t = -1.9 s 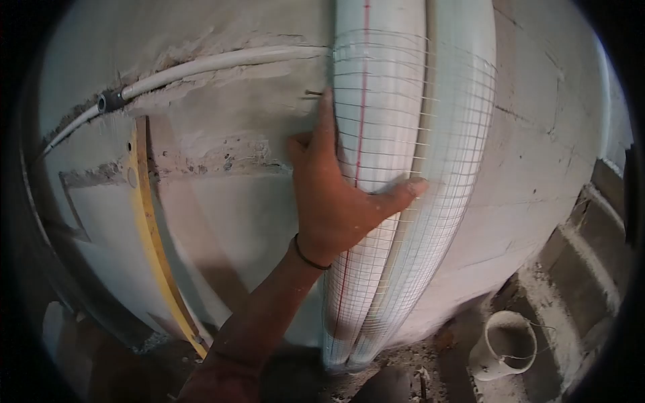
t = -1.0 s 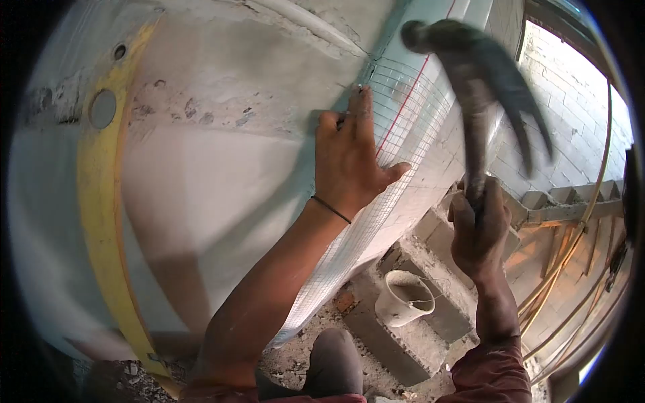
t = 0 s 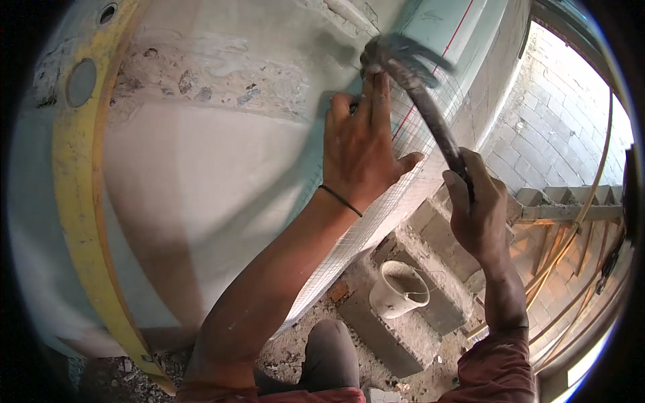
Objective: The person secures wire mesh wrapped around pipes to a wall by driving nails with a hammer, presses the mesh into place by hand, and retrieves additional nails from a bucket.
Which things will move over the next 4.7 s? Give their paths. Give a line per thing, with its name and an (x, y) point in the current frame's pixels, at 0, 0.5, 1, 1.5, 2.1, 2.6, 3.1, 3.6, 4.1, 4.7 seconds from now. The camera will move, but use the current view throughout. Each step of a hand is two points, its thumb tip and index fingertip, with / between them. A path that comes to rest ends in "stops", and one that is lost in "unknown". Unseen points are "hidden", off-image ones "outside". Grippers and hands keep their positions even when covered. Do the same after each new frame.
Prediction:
claw hammer: (421, 99) (486, 101) (491, 125) (457, 109) (442, 113) (429, 134) (426, 131) (415, 135) (418, 137) (432, 141)
small metal nail: hidden hidden (348, 82) (358, 79) (368, 76) (371, 77) (378, 81) hidden hidden (377, 85)
left hand: (412, 155)/(378, 73) (436, 165)/(374, 75) (381, 113)/(368, 84) (363, 81)/(359, 71) (370, 81)/(370, 74) (368, 85)/(374, 75) (370, 88)/(383, 79) (369, 92)/(383, 86) (369, 94)/(380, 86) (362, 94)/(383, 81)
right hand: (451, 176)/(459, 154) (473, 185)/(483, 167) (476, 201)/(479, 189) (435, 181)/(425, 175) (420, 183)/(418, 176) (419, 208)/(424, 196) (417, 206)/(424, 194) (403, 208)/(413, 192) (396, 213)/(408, 196) (407, 210)/(404, 207)

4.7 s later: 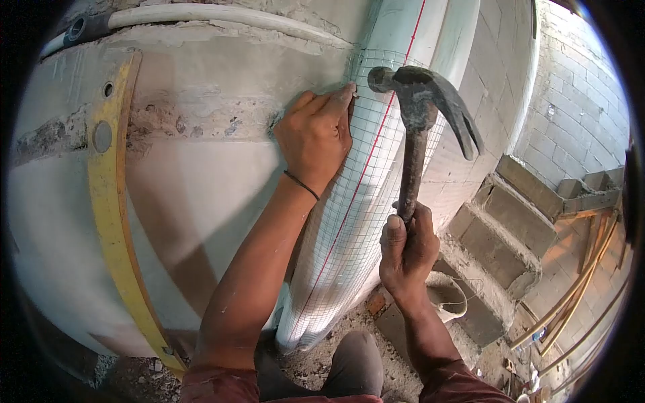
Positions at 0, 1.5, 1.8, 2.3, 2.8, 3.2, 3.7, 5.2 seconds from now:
claw hammer: (415, 139) (387, 146) (381, 144) (379, 136) (414, 156) (397, 168) (405, 166) (367, 145)
left hand: (338, 105)/(353, 89) (336, 119)/(328, 75) (336, 121)/(328, 76) (334, 120)/(326, 78) (387, 157)/(327, 87) (374, 212)/(338, 149) (344, 226)/(340, 184) (344, 223)/(329, 171)
right hand: (394, 215)/(395, 212) (373, 222)/(382, 212) (375, 217)/(385, 206) (372, 211)/(380, 205) (371, 234)/(380, 226) (358, 237)/(364, 231) (338, 236)/(343, 238) (340, 217)/(345, 220)

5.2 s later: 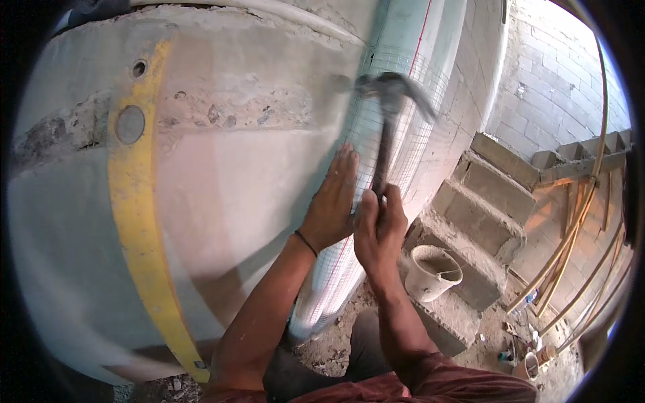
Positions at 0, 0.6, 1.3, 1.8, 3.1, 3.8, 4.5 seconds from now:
claw hammer: (388, 129) (402, 126) (389, 125) (400, 126) (390, 126) (470, 273) (405, 350)
right hand: (371, 192)/(373, 195) (377, 192)/(380, 198) (374, 189)/(373, 194) (375, 192)/(375, 196) (372, 187)/(377, 192) (455, 300)/(453, 306) (398, 362)/(404, 363)

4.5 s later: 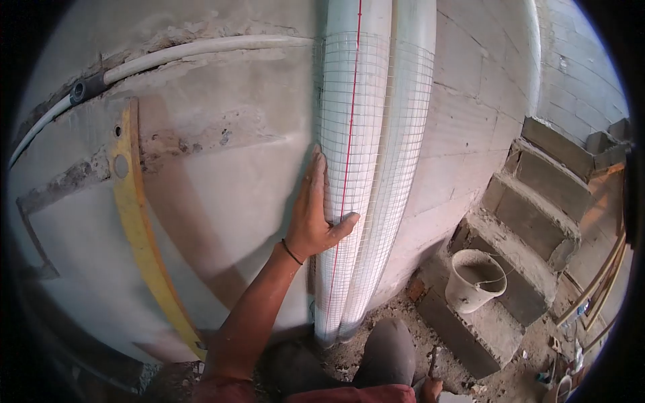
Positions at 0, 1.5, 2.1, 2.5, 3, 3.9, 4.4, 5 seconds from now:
claw hammer: (433, 365) (406, 385) hidden hidden hidden hidden hidden hidden
left hand: (357, 215)/(318, 156) (341, 204)/(331, 159) (281, 226)/(302, 204) (291, 253)/(304, 210) (356, 218)/(304, 156) (369, 212)/(312, 189) (367, 211)/(308, 185) (369, 209)/(309, 183)
right hand: (423, 376)/(431, 377) (413, 388)/(413, 389) (380, 357)/(380, 354) (375, 364)/(375, 361) (457, 233)/(457, 230) (308, 154)/(300, 151) (311, 155)/(300, 158) (315, 168)/(303, 170)

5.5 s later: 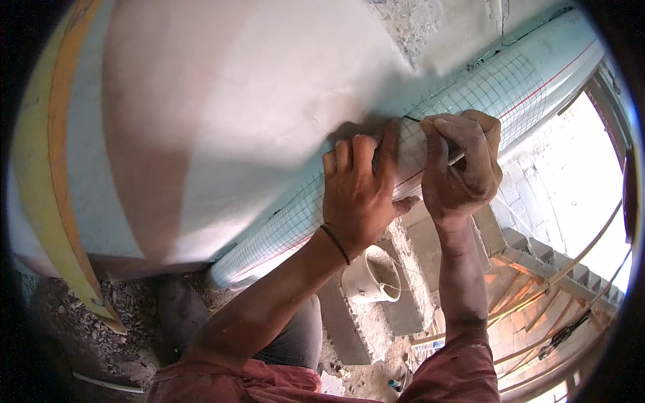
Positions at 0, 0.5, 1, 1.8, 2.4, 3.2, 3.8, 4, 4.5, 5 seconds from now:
claw hammer: (275, 358) (275, 358) (275, 358) (275, 358) (275, 358) (275, 358) (275, 358) (275, 358) (330, 340) (453, 270)
left hand: (405, 195)/(393, 122) (406, 200)/(392, 123) (405, 199)/(393, 121) (414, 199)/(397, 127) (415, 201)/(409, 139) (411, 191)/(411, 135) (388, 180)/(394, 136) (377, 183)/(358, 133) (391, 202)/(401, 141) (413, 207)/(416, 131)
right hand: (430, 130)/(437, 127) (428, 120)/(430, 120) (414, 138)/(414, 132) (419, 127)/(420, 127) (408, 150)/(425, 140) (426, 161)/(439, 132) (347, 323)/(347, 320) (300, 351)/(302, 349) (289, 354)/(297, 348) (429, 290)/(432, 275)

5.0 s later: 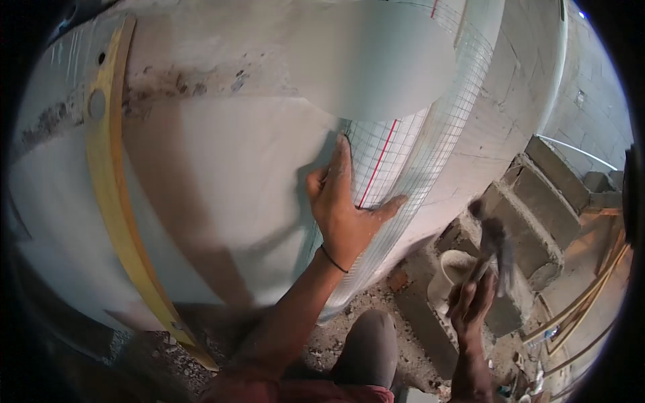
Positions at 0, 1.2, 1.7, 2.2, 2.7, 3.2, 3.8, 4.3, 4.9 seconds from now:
claw hammer: (490, 252) (378, 153) (361, 152) (359, 149) (355, 156) (357, 154) (348, 156) (355, 155) (356, 156)
left hand: (400, 202)/(343, 140) (402, 197)/(339, 142) (404, 196)/(340, 141) (405, 198)/(338, 142) (400, 195)/(335, 143) (400, 196)/(336, 142) (393, 194)/(331, 148) (390, 194)/(335, 159) (387, 193)/(337, 162)
right hand: (466, 282)/(470, 265) (402, 205)/(414, 205) (396, 199)/(409, 195) (391, 200)/(404, 197) (390, 201)/(400, 198) (390, 210)/(401, 205) (390, 198)/(402, 209) (390, 207)/(397, 212) (385, 204)/(397, 213)

